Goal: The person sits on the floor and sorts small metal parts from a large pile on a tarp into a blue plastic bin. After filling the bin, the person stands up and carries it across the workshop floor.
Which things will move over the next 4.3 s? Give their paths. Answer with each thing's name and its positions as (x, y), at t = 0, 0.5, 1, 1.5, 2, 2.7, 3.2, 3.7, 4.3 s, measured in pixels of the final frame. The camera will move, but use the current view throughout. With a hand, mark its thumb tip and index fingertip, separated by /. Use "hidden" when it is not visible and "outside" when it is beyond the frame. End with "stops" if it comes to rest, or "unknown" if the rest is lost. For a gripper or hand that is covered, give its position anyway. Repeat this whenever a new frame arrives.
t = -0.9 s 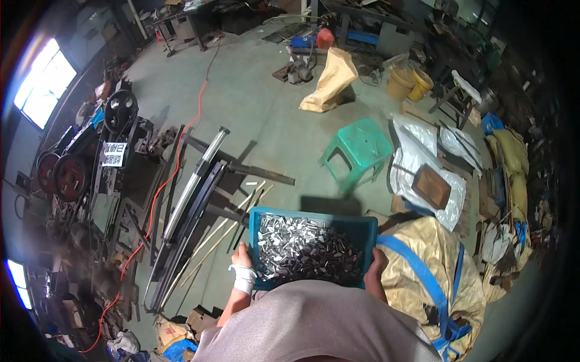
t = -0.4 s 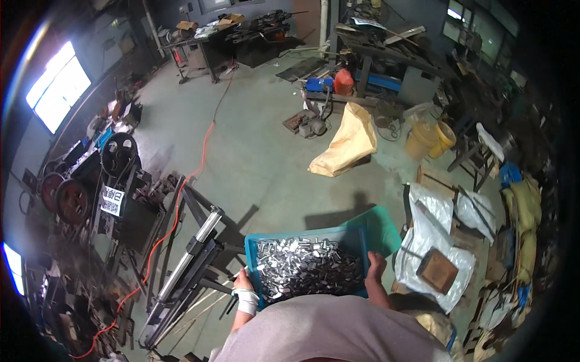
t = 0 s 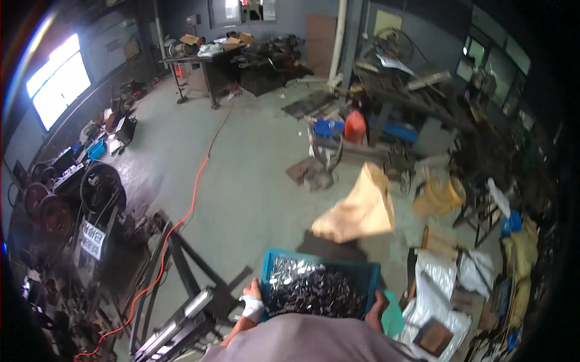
blue plastic bin of small metal parts: (319, 289) (285, 188) (254, 125) (268, 99) (286, 78) (315, 65) (325, 44) (318, 44) (314, 45)
left hand: (255, 279)/(259, 288) (233, 188)/(236, 199) (215, 138)/(220, 143) (240, 94)/(240, 101) (264, 73)/(264, 78) (310, 60)/(309, 62) (313, 39)/(315, 41) (301, 43)/(303, 44) (297, 43)/(299, 45)
right hand: (379, 294)/(376, 294) (333, 185)/(332, 190) (287, 114)/(293, 118) (296, 101)/(297, 103) (306, 80)/(305, 82) (328, 69)/(328, 70) (340, 46)/(340, 48) (332, 42)/(332, 44) (322, 41)/(323, 43)

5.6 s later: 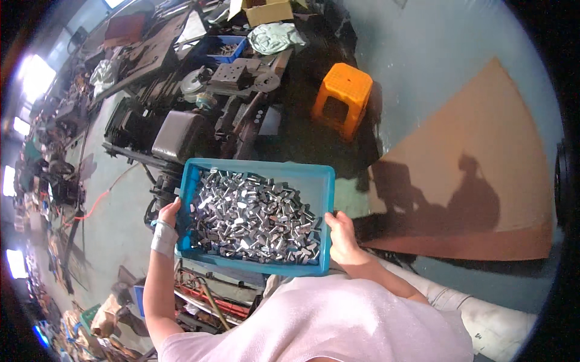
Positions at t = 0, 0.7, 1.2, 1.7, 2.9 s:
blue plastic bin of small metal parts: (256, 216) (255, 214) (256, 216) (267, 207) (237, 197)
left hand: (178, 195)/(186, 201) (176, 204)/(185, 209) (188, 211)/(195, 220) (209, 177)/(215, 186) (195, 217)/(211, 221)
right hand: (327, 214)/(326, 215) (330, 204)/(332, 209) (341, 198)/(336, 200) (355, 228)/(350, 232) (307, 135)/(308, 145)

